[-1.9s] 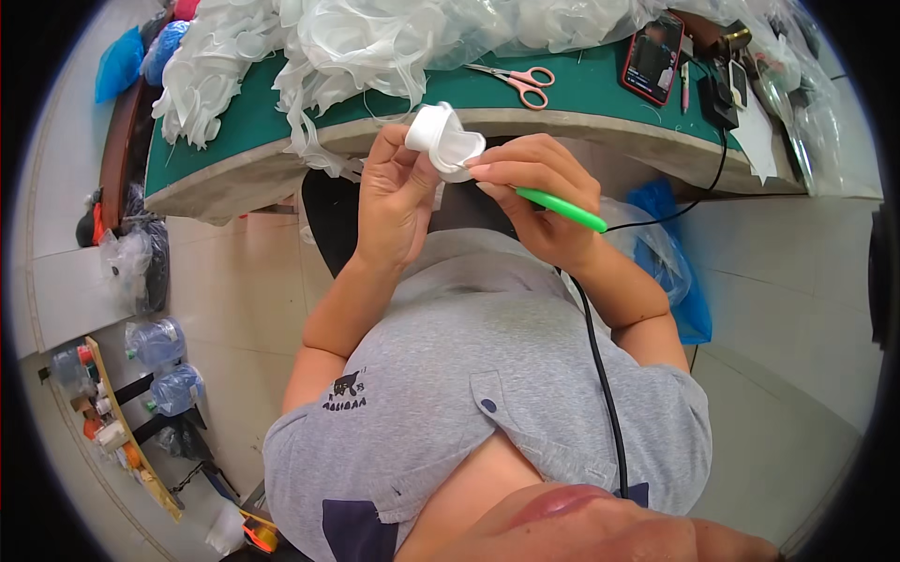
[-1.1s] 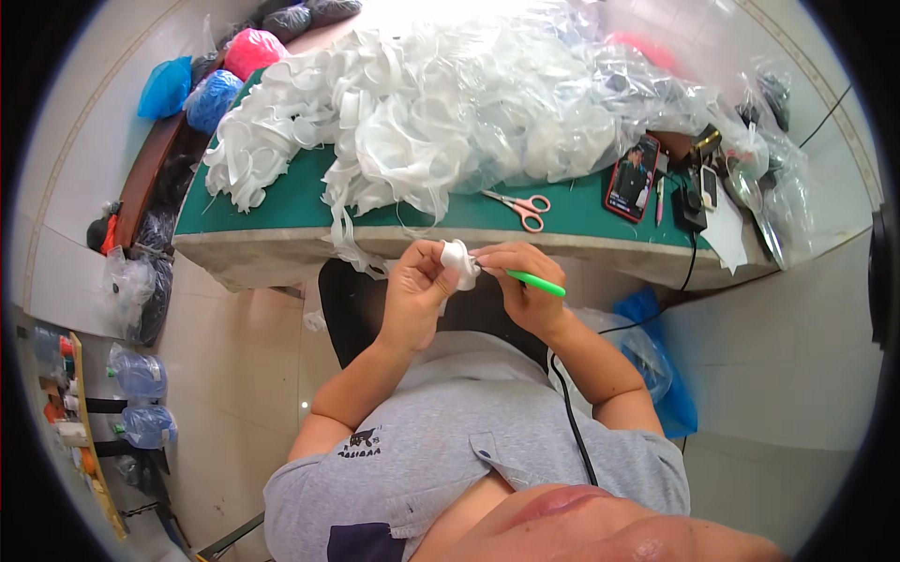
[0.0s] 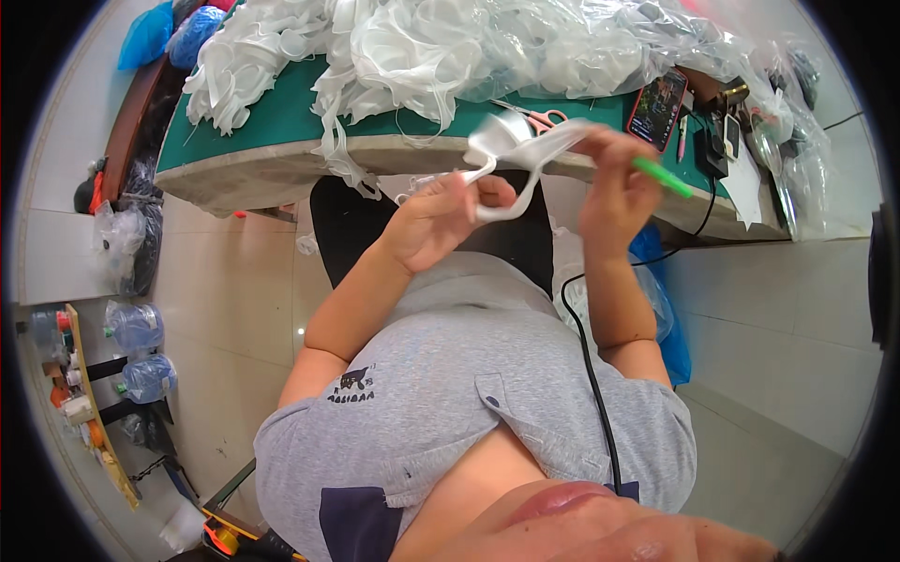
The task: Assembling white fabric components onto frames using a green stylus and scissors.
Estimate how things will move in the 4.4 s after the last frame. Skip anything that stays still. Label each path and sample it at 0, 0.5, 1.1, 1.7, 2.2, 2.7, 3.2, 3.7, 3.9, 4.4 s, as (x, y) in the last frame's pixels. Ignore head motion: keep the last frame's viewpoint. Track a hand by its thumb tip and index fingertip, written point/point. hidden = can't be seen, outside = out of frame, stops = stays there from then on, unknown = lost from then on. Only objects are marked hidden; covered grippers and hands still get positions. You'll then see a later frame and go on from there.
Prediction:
green-handled stylus tool: (660, 176) (617, 151) (519, 192) (557, 172) (548, 176) (693, 287) (674, 275) (507, 137) (484, 135) (523, 163)
white molded ring frame: (506, 166) (474, 188) (466, 192) (384, 135) (465, 164) (664, 257) hidden hidden hidden hidden
white molded sheet with loops: hidden hidden hidden hidden hidden (430, 75) (406, 70) (419, 90) (405, 85) (418, 85)
left hand: (449, 177)/(476, 206) (427, 214)/(471, 202) (437, 159)/(481, 174) (334, 136)/(369, 135) (416, 156)/(443, 138) (424, 80)/(425, 57) (376, 61)/(374, 63) (425, 128)/(423, 126) (394, 135)/(387, 136) (222, 84)/(212, 92)
right hand: (615, 150)/(606, 136) (584, 135)/(564, 134) (483, 183)/(483, 168) (547, 133)/(539, 131) (504, 169)/(521, 165) (667, 272)/(685, 281) (654, 263)/(659, 264) (479, 122)/(486, 100) (463, 113)/(468, 108) (495, 142)/(491, 136)

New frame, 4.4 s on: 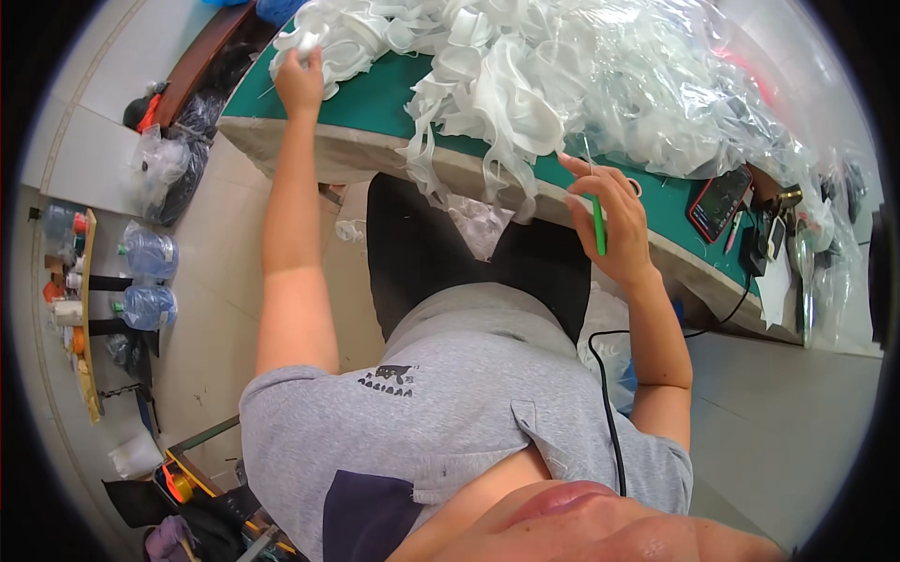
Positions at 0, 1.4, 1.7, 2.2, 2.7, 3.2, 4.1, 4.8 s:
green-handled stylus tool: (598, 222) (573, 287) (580, 286) (572, 283) (617, 275) (633, 242) (604, 267) (566, 285)
white molded ring frame: (302, 45) (543, 243) (539, 251) (545, 243) (553, 253) (529, 205) (523, 198) (526, 251)
left hand: (322, 49)/(308, 53) (527, 201)/(549, 208) (530, 210)/(551, 221) (540, 219)/(561, 220) (527, 228)/(555, 223) (480, 185)/(519, 166) (518, 215)/(525, 189) (518, 211)/(536, 224)
right hand: (578, 195)/(578, 189) (561, 255)/(548, 229) (563, 255)/(548, 225) (559, 252)/(548, 222) (595, 223)/(599, 213) (603, 208)/(594, 195) (569, 231)/(574, 228) (548, 255)/(535, 230)

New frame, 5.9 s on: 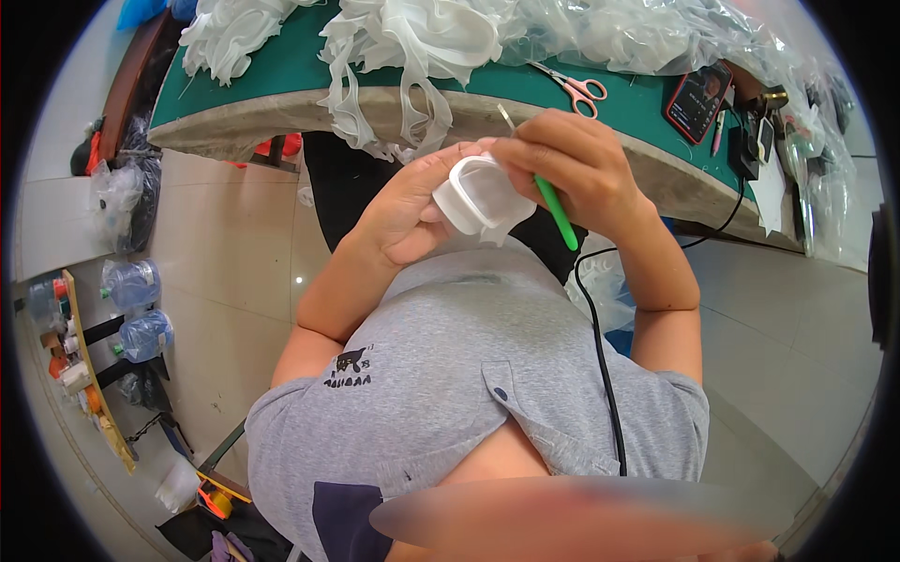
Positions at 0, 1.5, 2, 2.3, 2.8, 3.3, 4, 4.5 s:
green-handled stylus tool: (553, 208) (565, 160) (595, 156) (611, 215) (592, 207) (721, 136) (689, 168) (548, 179)
white molded ring frame: (481, 197) (448, 170) (492, 139) (491, 132) (485, 135) (535, 164) (471, 137) (454, 129)
left hand: (450, 148)/(484, 152) (416, 111)/(449, 103) (465, 152)/(483, 126) (475, 159)/(479, 124) (480, 167)/(478, 127) (482, 226)/(496, 184) (433, 119)/(465, 159) (420, 117)/(459, 144)
right hand: (512, 173)/(499, 144) (504, 159)/(498, 131) (556, 120)/(559, 82) (553, 179)/(535, 169) (524, 183)/(519, 176) (705, 100)/(680, 82) (667, 133)/(649, 116) (506, 153)/(518, 133)

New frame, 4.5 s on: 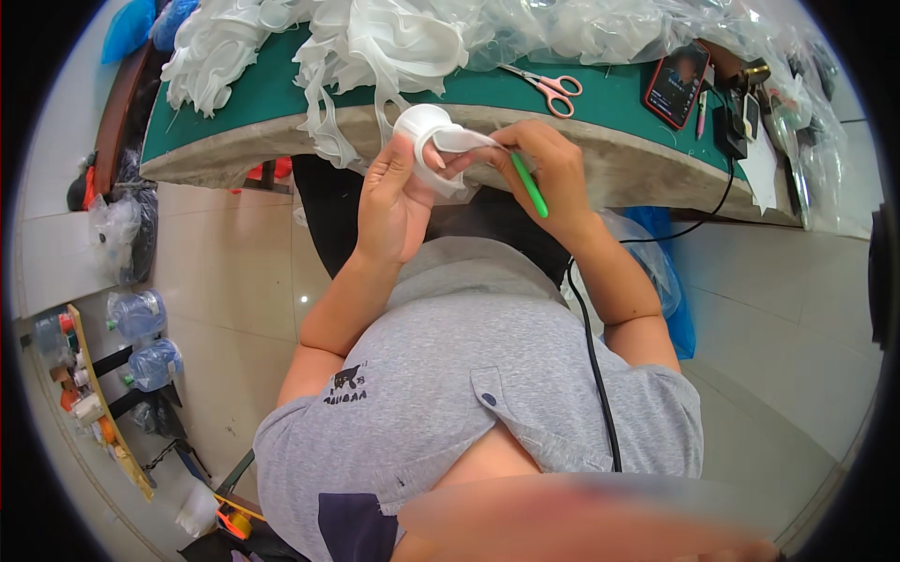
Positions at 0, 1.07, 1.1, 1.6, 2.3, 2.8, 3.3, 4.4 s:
green-handled stylus tool: (527, 183) (543, 190) (543, 187) (557, 247) (575, 222) (695, 286) (687, 200) (531, 118)
white molded ring frame: (429, 143) (468, 190) (465, 192) (436, 175) (500, 184) (674, 263) hidden hidden
white molded sheet with loops: (413, 49) (413, 49) (413, 49) (413, 49) (413, 49) (383, 42) (368, 48) (402, 61)
left hand: (394, 135)/(434, 158) (428, 144)/(473, 143) (428, 143)/(473, 143) (412, 132)/(451, 128) (469, 141)/(452, 110) (320, 48)/(322, 57) (332, 82)/(340, 63) (383, 113)/(390, 92)
right hand: (483, 161)/(493, 140) (513, 151)/(515, 141) (514, 149)/(517, 138) (504, 229)/(506, 214) (542, 202)/(545, 187) (681, 267)/(682, 264) (650, 179)/(637, 159) (456, 124)/(455, 112)

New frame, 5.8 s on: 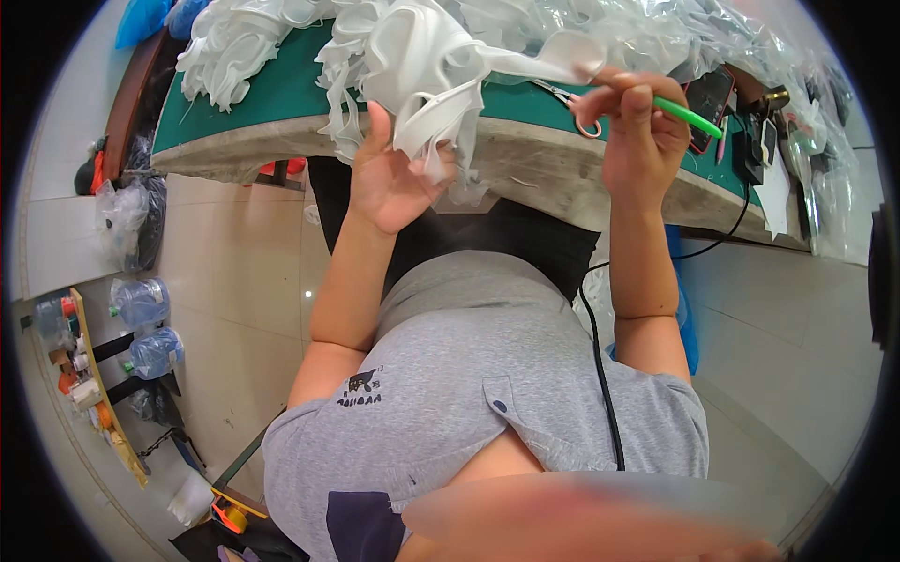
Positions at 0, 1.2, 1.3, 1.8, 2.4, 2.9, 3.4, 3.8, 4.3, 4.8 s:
green-handled stylus tool: (683, 114) (523, 196) (538, 175) (530, 106) (522, 131) (681, 82) (603, 96) (656, 58) (519, 95) (519, 103)
white molded sheet with loops: (426, 84) (394, 75) (396, 70) (413, 73) (414, 73) (421, 77) (452, 88) (450, 99) (450, 106) (450, 94)
left hand: (367, 100)/(428, 107) (348, 107)/(401, 72) (339, 95)/(359, 71) (398, 115)/(387, 83) (402, 112)/(391, 85) (336, 125)/(348, 108) (413, 62)/(435, 82) (389, 79)/(417, 117) (398, 83)/(441, 89) (421, 84)/(420, 32)
right hand: (642, 94)/(616, 77) (495, 179)/(487, 157) (498, 161)/(482, 125) (455, 113)/(453, 97) (447, 123)/(447, 107) (626, 38)/(625, 32) (542, 77)/(536, 70) (620, 34)/(607, 28) (478, 68)/(485, 55) (479, 61)/(482, 66)

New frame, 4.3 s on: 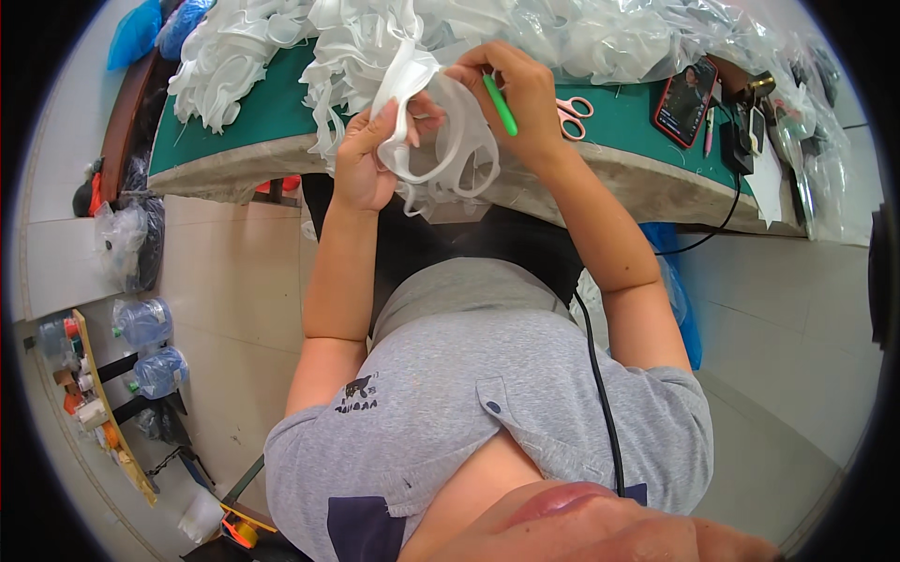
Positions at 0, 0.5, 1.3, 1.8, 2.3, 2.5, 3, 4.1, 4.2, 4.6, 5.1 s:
green-handled stylus tool: (498, 103) (498, 110) (497, 107) (555, 124) (515, 154) (481, 158) (473, 158) (530, 155) (563, 139) (542, 126) (593, 208)
white molded sheet with loops: (429, 119) (423, 108) (423, 99) (433, 132) (437, 150) (438, 147) (436, 143) (446, 147) (433, 144) (422, 143) (399, 153)
left hand: (378, 100)/(421, 103) (399, 100)/(397, 48) (460, 112)/(427, 37) (405, 110)/(421, 77) (430, 167)/(428, 136) (448, 172)/(440, 127) (426, 142)/(444, 139) (423, 138)/(442, 117) (410, 134)/(431, 109) (379, 138)/(401, 108) (349, 131)/(384, 104)
right hand: (456, 79)/(462, 65) (456, 72)/(460, 76) (458, 86)/(465, 87) (512, 90)/(519, 78) (462, 127)/(471, 130) (441, 133)/(458, 130) (448, 130)/(466, 131) (512, 104)/(500, 105) (526, 88)/(514, 91) (506, 86)/(504, 96) (555, 164)/(558, 152)

